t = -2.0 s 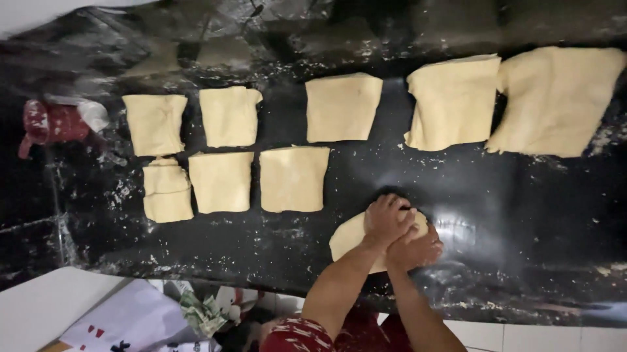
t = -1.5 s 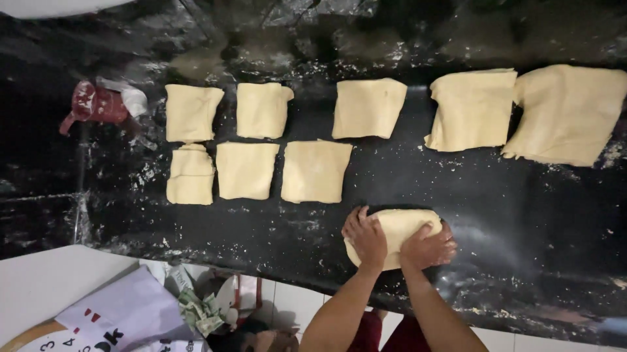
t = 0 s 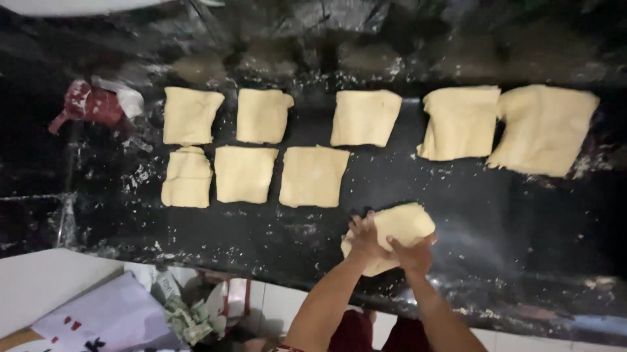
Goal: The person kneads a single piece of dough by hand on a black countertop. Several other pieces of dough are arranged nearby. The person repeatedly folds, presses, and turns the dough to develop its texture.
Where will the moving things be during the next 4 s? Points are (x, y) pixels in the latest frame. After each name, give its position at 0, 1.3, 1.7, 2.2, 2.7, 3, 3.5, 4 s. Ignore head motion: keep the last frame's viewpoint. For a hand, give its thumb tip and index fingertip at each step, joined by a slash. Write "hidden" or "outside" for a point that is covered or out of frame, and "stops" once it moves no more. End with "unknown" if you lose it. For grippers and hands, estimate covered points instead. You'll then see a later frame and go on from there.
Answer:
left hand: (395, 256)/(369, 210) (376, 255)/(338, 251) (378, 256)/(337, 245) (351, 212)/(349, 220) (344, 209)/(350, 219) (345, 213)/(351, 220) (362, 203)/(358, 203) (356, 201)/(357, 206)
right hand: (394, 235)/(428, 235) (409, 221)/(421, 227) (406, 218)/(422, 224) (419, 239)/(431, 233) (426, 205)/(432, 221) (433, 210)/(436, 227) (435, 210)/(440, 219) (426, 213)/(445, 218)

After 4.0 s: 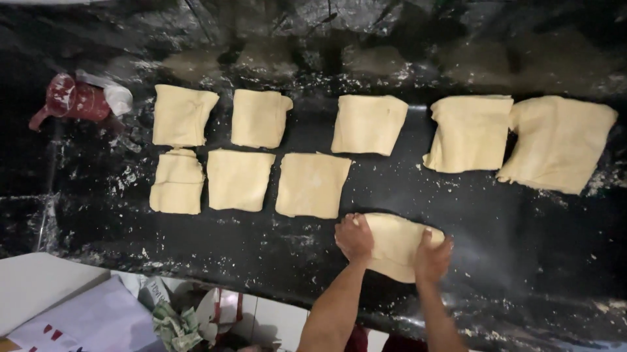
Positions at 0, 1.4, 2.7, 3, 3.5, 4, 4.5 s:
left hand: (355, 216)/(356, 221) (399, 204)/(390, 203) (368, 203)/(370, 204) (374, 207)/(372, 202) (364, 204)/(367, 200) (368, 220)/(364, 211) (372, 221)/(365, 212)
right hand: (429, 231)/(448, 237) (414, 208)/(416, 215) (412, 209)/(415, 214) (411, 212)/(413, 214) (374, 219)/(378, 211) (402, 223)/(401, 218) (427, 234)/(427, 220)

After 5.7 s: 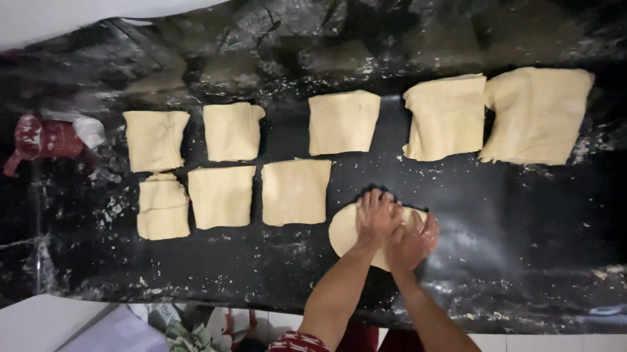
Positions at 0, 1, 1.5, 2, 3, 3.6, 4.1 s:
oval piece of pale yellow dough: (380, 235) (383, 235) (444, 249) (469, 246) (470, 241) (485, 249) (480, 261)
left hand: (399, 205)/(389, 202) (379, 249)/(358, 242) (423, 252)/(412, 238) (453, 234)/(437, 244) (434, 252)/(426, 245) (447, 277)/(463, 238) (465, 226)/(452, 216)
right hand: (402, 224)/(414, 212) (406, 227)/(422, 209) (483, 260)/(471, 234) (502, 272)/(500, 257) (503, 250)/(524, 221) (548, 263)/(509, 231) (517, 240)/(510, 229)

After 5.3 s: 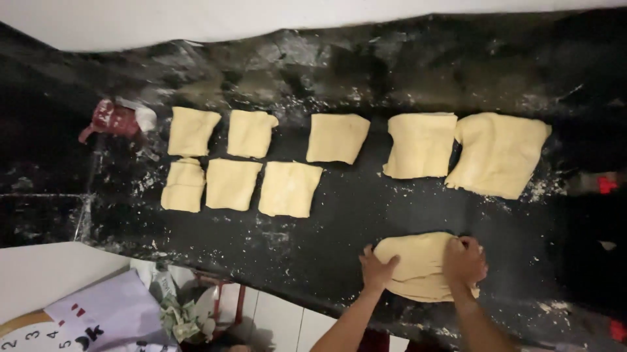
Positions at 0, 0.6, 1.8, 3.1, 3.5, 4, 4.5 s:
oval piece of pale yellow dough: (424, 266) (382, 234) (381, 244) (381, 243) (377, 241) stops
left hand: (400, 257)/(371, 247) (354, 244)/(348, 223) (360, 254)/(335, 230) (362, 211)/(365, 209) (399, 215)/(392, 208) (395, 213)/(391, 207) (376, 237)/(372, 223)
right hand: (459, 240)/(465, 242) (408, 240)/(412, 227) (403, 239)/(414, 221) (416, 218)/(416, 223) (414, 221)/(410, 221) (406, 260)/(427, 254) (417, 255)/(426, 249)

